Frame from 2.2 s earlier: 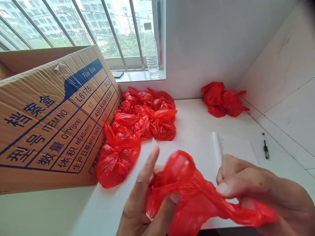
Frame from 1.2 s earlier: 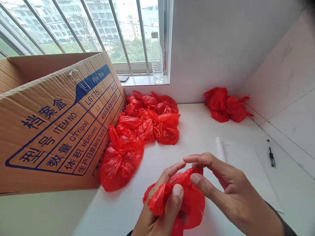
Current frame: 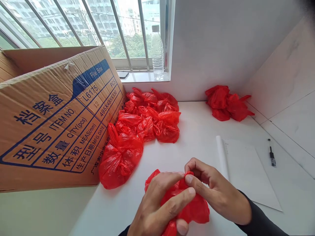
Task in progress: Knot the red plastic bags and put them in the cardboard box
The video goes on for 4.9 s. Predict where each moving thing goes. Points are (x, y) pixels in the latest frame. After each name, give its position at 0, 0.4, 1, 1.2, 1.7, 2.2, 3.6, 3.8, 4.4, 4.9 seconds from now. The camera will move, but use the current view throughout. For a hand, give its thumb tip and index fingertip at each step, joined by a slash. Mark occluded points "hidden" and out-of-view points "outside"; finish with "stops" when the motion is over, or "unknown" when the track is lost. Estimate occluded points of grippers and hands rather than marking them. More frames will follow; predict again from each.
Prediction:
red plastic bag: hidden (176, 187) (175, 187) (173, 185) (153, 167) (144, 155) (147, 140) stops
red plastic bag: (218, 98) (218, 98) (218, 98) (218, 98) (218, 98) (218, 98) (221, 89) (220, 89) (205, 121) (190, 159)
left hand: (185, 226)/(192, 194) (154, 215)/(162, 202) (172, 185)/(175, 169) (171, 181)/(175, 167) (166, 185)/(162, 164) (157, 160)/(154, 145) (154, 148)/(152, 140) (153, 149)/(152, 141) (151, 148)/(150, 140) (180, 168)/(184, 164)
right hand: (187, 175)/(190, 182) (212, 164)/(209, 171) (180, 189)/(176, 180) (181, 189)/(177, 182) (178, 199)/(175, 183) (197, 177)/(192, 168) (210, 103)/(214, 98) (207, 95)/(211, 91) (204, 147)/(197, 140) (204, 160)/(196, 156)

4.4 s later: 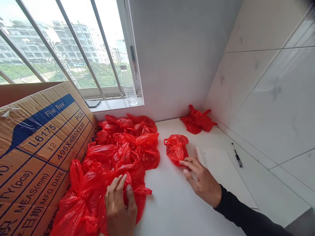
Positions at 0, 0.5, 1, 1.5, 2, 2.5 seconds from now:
red plastic bag: (177, 149) (169, 196) (168, 218) (156, 221) (154, 226) outside
left hand: (130, 189)/(129, 177) (166, 206)/(169, 199) (164, 220)/(165, 214) (144, 226)/(142, 208) (142, 235)/(139, 229) (154, 235)/outside
right hand: (185, 171)/(178, 165) (188, 186)/(180, 183) (188, 196)/(186, 194) (202, 197)/(202, 188) (184, 225)/(180, 231) (185, 212)/(185, 215)

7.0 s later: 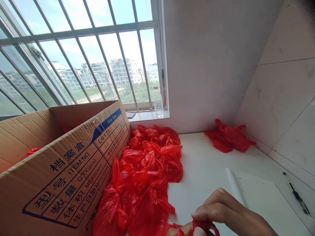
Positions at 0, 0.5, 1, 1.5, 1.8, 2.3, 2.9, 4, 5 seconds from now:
red plastic bag: hidden hidden outside outside outside outside (194, 220) (178, 189) (178, 189)
red plastic bag: (220, 141) (220, 141) (220, 141) (220, 141) (220, 141) (220, 141) (220, 141) (220, 141) (211, 158)

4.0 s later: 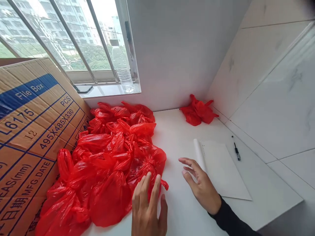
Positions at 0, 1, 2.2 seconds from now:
red plastic bag: (191, 115) (181, 136) (175, 207)
left hand: (158, 195)/(161, 178) (155, 212)/(164, 200) (169, 235)/(169, 213)
right hand: (184, 170)/(179, 160) (184, 148)/(182, 147) (190, 206)/(188, 199)

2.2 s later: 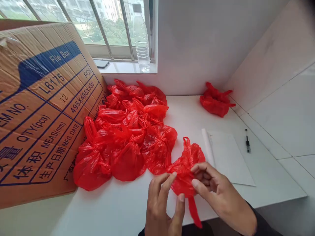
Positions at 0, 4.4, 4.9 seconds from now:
red plastic bag: (187, 170) (138, 224) (160, 223)
right hand: (197, 174)/(195, 170) (187, 212)/(182, 194) (175, 191)/(162, 179)

